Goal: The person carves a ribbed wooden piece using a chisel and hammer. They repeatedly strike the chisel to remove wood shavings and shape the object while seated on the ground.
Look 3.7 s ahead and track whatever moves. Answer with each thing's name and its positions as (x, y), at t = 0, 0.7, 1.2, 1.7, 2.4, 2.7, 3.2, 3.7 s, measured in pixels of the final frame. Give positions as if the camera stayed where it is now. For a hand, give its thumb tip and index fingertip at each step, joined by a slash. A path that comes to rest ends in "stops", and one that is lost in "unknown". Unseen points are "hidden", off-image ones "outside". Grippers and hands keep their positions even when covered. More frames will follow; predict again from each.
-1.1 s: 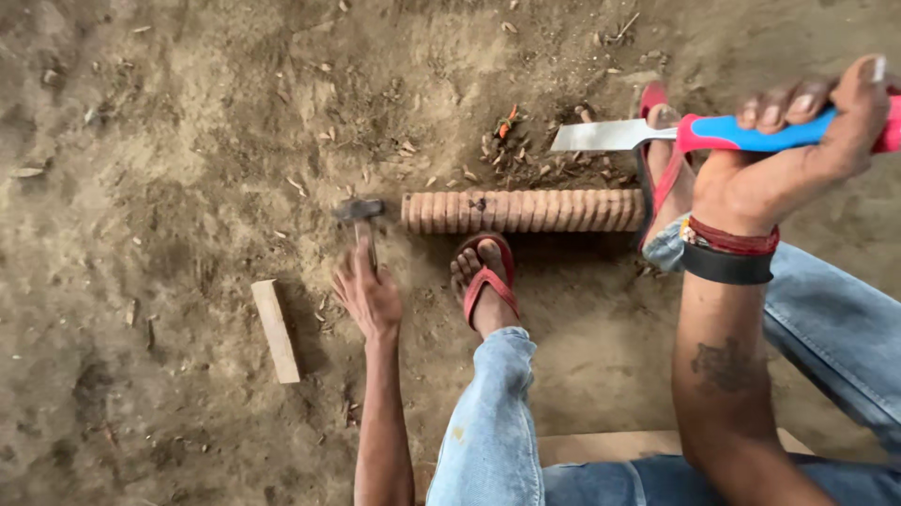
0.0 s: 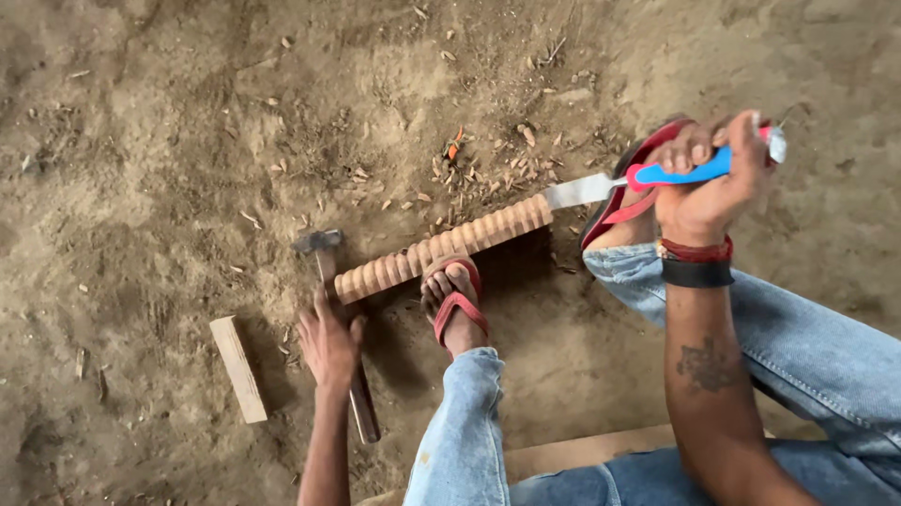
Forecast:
blue and pink handled chisel: (659, 174) (600, 175) (561, 215) (495, 247) (474, 239) (477, 236) (472, 216) (488, 200)
wooden-handled hammer: (342, 335) (317, 338) (331, 330) (344, 328) (367, 334) (367, 340) (367, 338) (264, 321)
left hand: (360, 325)/(318, 289) (322, 327)/(316, 324) (331, 321)/(329, 318) (334, 329)/(328, 323) (345, 337)/(337, 327) (344, 341)/(337, 331) (345, 341)/(341, 330) (271, 353)/(219, 330)
right hand: (759, 120)/(721, 147) (566, 158)/(605, 151) (559, 209)/(589, 174) (417, 284)/(436, 270) (404, 248)/(435, 248) (414, 237)/(439, 241) (416, 211)/(431, 208) (438, 197)/(447, 199)

